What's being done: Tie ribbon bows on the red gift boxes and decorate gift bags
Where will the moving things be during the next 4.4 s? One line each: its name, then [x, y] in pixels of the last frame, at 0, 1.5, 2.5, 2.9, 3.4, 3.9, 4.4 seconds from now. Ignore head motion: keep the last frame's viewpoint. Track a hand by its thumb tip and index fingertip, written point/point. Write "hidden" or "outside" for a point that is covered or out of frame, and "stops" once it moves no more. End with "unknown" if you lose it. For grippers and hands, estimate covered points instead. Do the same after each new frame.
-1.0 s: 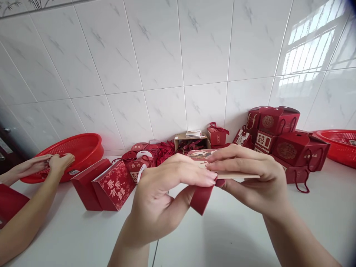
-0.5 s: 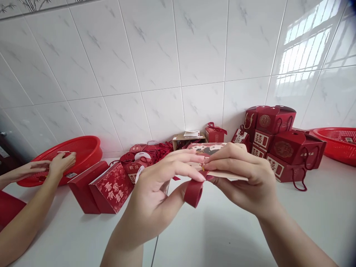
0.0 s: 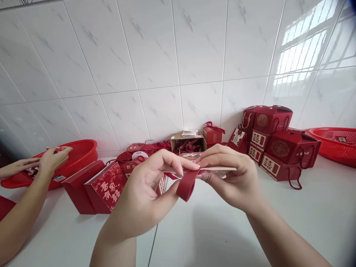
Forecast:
red gift bag with picture card and red loop handle: [201, 163] [250, 151] [241, 155] stops
gold handle strap: hidden [194, 176] [194, 176] [190, 178] [184, 149] [197, 170] [190, 175]
left hand: [186, 180]/[182, 179] [169, 153]/[162, 149] [128, 154]/[124, 153] [140, 155]/[139, 156] [161, 154]/[159, 156] [149, 155]/[147, 155] [148, 171]/[136, 163]
right hand: [195, 170]/[197, 173] [248, 155]/[251, 158] [203, 171]/[202, 168] [199, 174]/[199, 172] [193, 158]/[191, 160] [203, 170]/[202, 169] [194, 174]/[195, 167]

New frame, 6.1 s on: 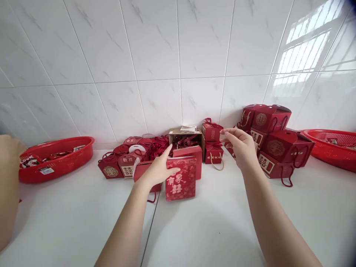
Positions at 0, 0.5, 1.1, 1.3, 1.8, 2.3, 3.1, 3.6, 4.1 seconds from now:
gold handle strap: [187, 170] [187, 170] [198, 167] [195, 160] [169, 188] [178, 196] [172, 199] [186, 213] [175, 180]
red floral gift bag with gold characters: [181, 179] [172, 188] [181, 185] [181, 185] [177, 189] stops
plain red gift bag: [190, 157] [176, 154] stops
left hand: [178, 165]/[170, 143] [165, 181]/[160, 176] [175, 179]/[172, 171] [176, 169]/[170, 160] [174, 155]/[175, 150] [193, 176]/[201, 183] [184, 163]/[191, 163] [188, 162]/[191, 164] [181, 155]/[184, 156]
right hand: [225, 132]/[221, 132] [198, 159]/[199, 159] [197, 166]/[198, 164] [200, 158]/[201, 157] [199, 177]/[191, 164] [194, 197]/[205, 179] [189, 163]/[193, 171] [188, 156]/[195, 163] [189, 157]/[189, 155]

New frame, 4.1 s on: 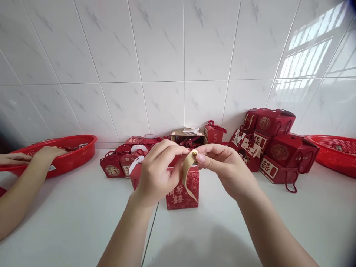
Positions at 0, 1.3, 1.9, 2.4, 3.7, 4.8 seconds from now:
gold handle strap: [185, 178] [192, 186] [191, 189] [178, 180] [162, 151] [176, 159]
red floral gift bag with gold characters: [182, 189] [183, 184] [185, 187] [176, 172] [187, 184] [194, 171]
left hand: [187, 155]/[191, 156] [177, 165]/[171, 163] [178, 169]/[179, 172] [174, 144]/[173, 151] [166, 148]/[151, 135] [183, 150]/[189, 147]
right hand: [196, 156]/[195, 155] [192, 182]/[192, 182] [187, 184]/[188, 182] [190, 160]/[191, 159] [186, 181]/[200, 171] [194, 173]/[205, 168]

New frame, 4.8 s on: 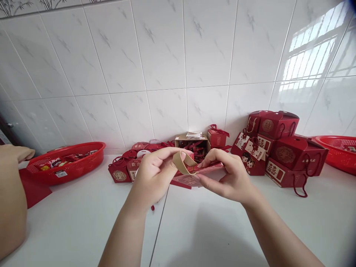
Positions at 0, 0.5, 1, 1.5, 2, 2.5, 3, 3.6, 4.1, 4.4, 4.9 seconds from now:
gold handle strap: [180, 163] [178, 166] [181, 171] [183, 177] [184, 177] [187, 174] [219, 137] hidden hidden hidden hidden
red floral gift bag with gold characters: [197, 174] [199, 175] [201, 176] [201, 164] [203, 165] [203, 165] [234, 174] [237, 159] [223, 147] stops
left hand: [186, 155]/[192, 151] [190, 160]/[194, 158] [191, 166]/[194, 163] [190, 172]/[194, 160] [189, 171]/[196, 158] [195, 167]/[200, 146] [190, 160]/[180, 129] [155, 147]/[148, 128] [160, 147]/[156, 134] [159, 149]/[156, 140] [158, 147]/[151, 139]
right hand: [197, 176]/[208, 172] [197, 176]/[208, 172] [196, 178]/[208, 173] [195, 178]/[210, 182] [196, 180]/[207, 183] [200, 176]/[216, 183] [222, 151]/[234, 156] [243, 161]/[246, 158] [229, 164]/[229, 160] [222, 142]/[222, 135] [191, 149]/[200, 139]

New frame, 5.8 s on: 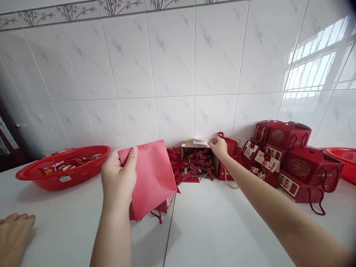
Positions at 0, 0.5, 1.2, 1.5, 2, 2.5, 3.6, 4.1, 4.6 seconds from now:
plain red gift bag: [150, 178] [151, 181] [177, 210] [203, 213] [234, 215] [241, 216] [161, 179] [156, 179] [150, 179]
white wedding couple card: [201, 142] [199, 136] [195, 174] [220, 184] [221, 186] [221, 187] [153, 161] [147, 162] [139, 163]
dark red handle strap: hidden hidden hidden hidden hidden hidden hidden [202, 169] [203, 159]
left hand: [138, 147]/[134, 159] [143, 145]/[140, 157] [173, 152]/[173, 164] [193, 157]/[188, 167] [218, 166]/[206, 166] [218, 166]/[208, 166] [151, 153]/[138, 151] unknown
right hand: [209, 139]/[211, 138] [202, 131]/[202, 130] [214, 198]/[206, 194] [231, 164]/[224, 150] [224, 174]/[226, 163] [225, 173]/[230, 165] [222, 161]/[221, 159] [204, 169]/[205, 166] [201, 157]/[200, 157]

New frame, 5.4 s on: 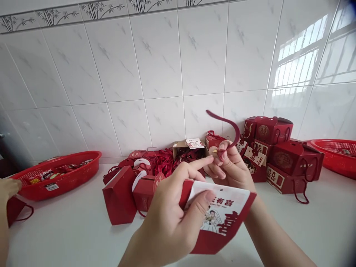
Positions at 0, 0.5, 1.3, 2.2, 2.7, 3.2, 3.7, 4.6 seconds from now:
plain red gift bag: [216, 219] [208, 230] [181, 222] [196, 192] [198, 190] [202, 190] [198, 186] [205, 180]
white wedding couple card: [218, 209] [209, 224] [187, 197] [193, 182] [199, 180] [202, 186] [198, 189] [203, 178]
dark red handle strap: [231, 125] [231, 163] [278, 117] [206, 140] [194, 149] [198, 159] [166, 196] [178, 185]
left hand: [209, 192]/[207, 191] [208, 196]/[199, 195] [184, 171]/[181, 169] [194, 175]/[193, 171] [198, 174]/[188, 174] [177, 167]/[188, 175] [180, 184]/[189, 173] [170, 173]/[174, 177]
right hand: [220, 152]/[219, 152] [213, 178]/[215, 191] [246, 150]/[248, 150] [204, 169]/[196, 172] [203, 165]/[210, 163] [203, 180]/[217, 175] [199, 205]/[210, 206] [203, 190]/[216, 187]

